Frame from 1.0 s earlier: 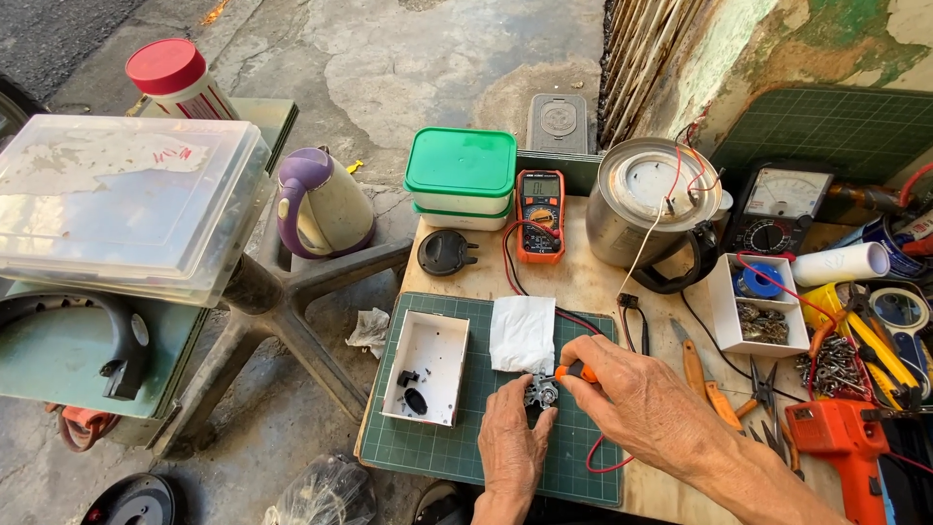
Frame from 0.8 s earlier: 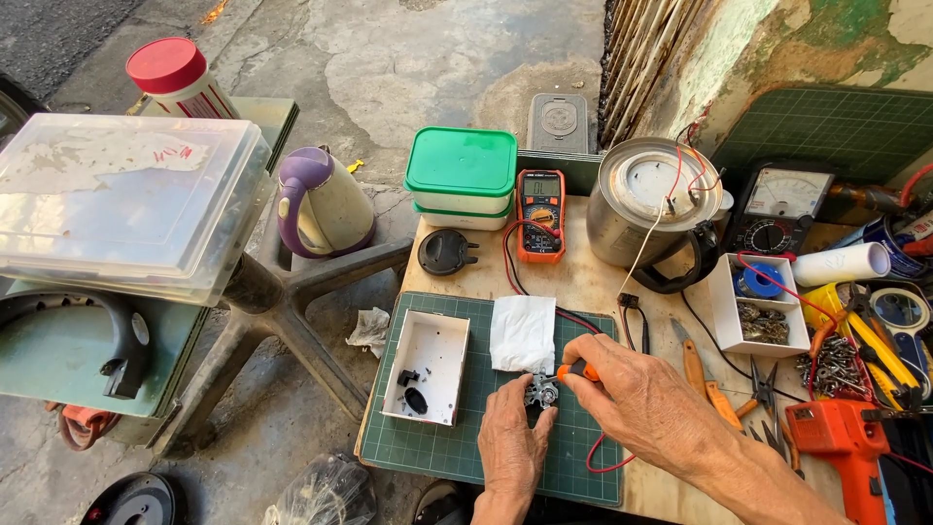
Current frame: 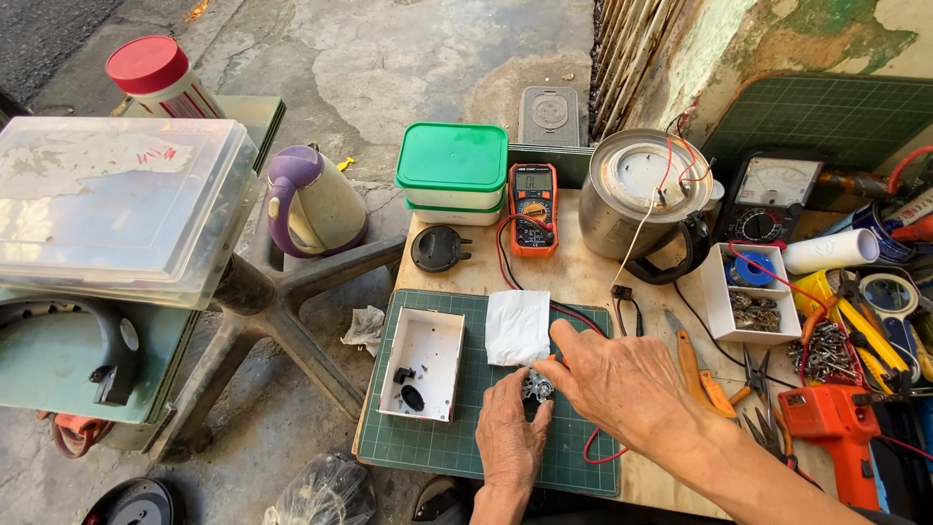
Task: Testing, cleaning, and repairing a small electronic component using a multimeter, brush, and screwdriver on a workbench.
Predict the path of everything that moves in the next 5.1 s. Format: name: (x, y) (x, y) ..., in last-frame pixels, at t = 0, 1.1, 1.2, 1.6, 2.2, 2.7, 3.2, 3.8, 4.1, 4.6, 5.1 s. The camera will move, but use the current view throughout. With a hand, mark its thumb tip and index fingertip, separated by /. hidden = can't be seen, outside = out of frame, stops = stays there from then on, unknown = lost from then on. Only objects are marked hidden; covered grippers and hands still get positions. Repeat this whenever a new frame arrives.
orange and dark blue screwdriver: hidden (554, 374) hidden hidden hidden (558, 371) (566, 373) (575, 376) (620, 349) (608, 396) (596, 382)
left hand: (546, 407)/(526, 371) (523, 412)/(535, 380) (525, 412)/(535, 382) (544, 397)/(535, 386) (538, 396)/(537, 386) (541, 396)/(538, 385) (545, 392)/(531, 382) (538, 389)/(522, 368) (554, 382)/(543, 372) (452, 341)/(445, 329) (537, 409)/(520, 362)
right hand: (539, 365)/(579, 353) (581, 381)/(543, 369) (543, 376)/(560, 350) (559, 377)/(546, 367) (561, 373)/(546, 363) (568, 381)/(552, 362) (552, 362)/(566, 375) (587, 381)/(578, 380) (625, 367)/(616, 351) (619, 424)/(614, 380) (588, 400)/(601, 381)

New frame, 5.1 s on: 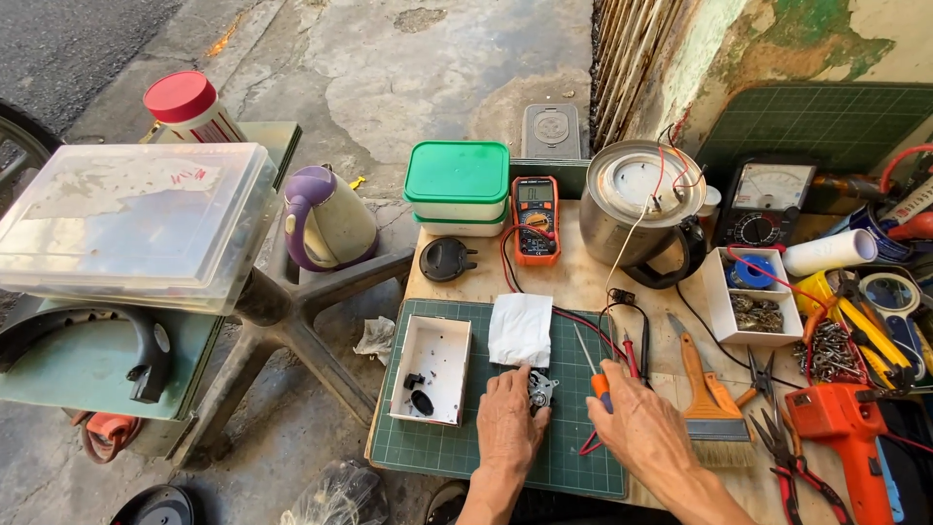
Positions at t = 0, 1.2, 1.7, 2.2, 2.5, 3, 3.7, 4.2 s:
small black and metal electronic component: (539, 389) (577, 436) (574, 437) (573, 429) (573, 430) (572, 429) (570, 426) (567, 420)
orange and dark blue screwdriver: (599, 382) (501, 381) stops
left hand: (544, 412)/(526, 366) (554, 414)/(592, 429) (563, 430)/(571, 408) (568, 433)/(569, 402) (565, 431)/(570, 404) (562, 428)/(567, 402) (553, 422)/(569, 401) (545, 413)/(565, 397)
right hand: (593, 400)/(605, 382) (578, 468)/(568, 410) (582, 428)/(578, 414) (577, 437)/(576, 411) (577, 438)/(575, 411) (578, 433)/(575, 411) (572, 427)/(577, 417) (568, 416)/(578, 411)

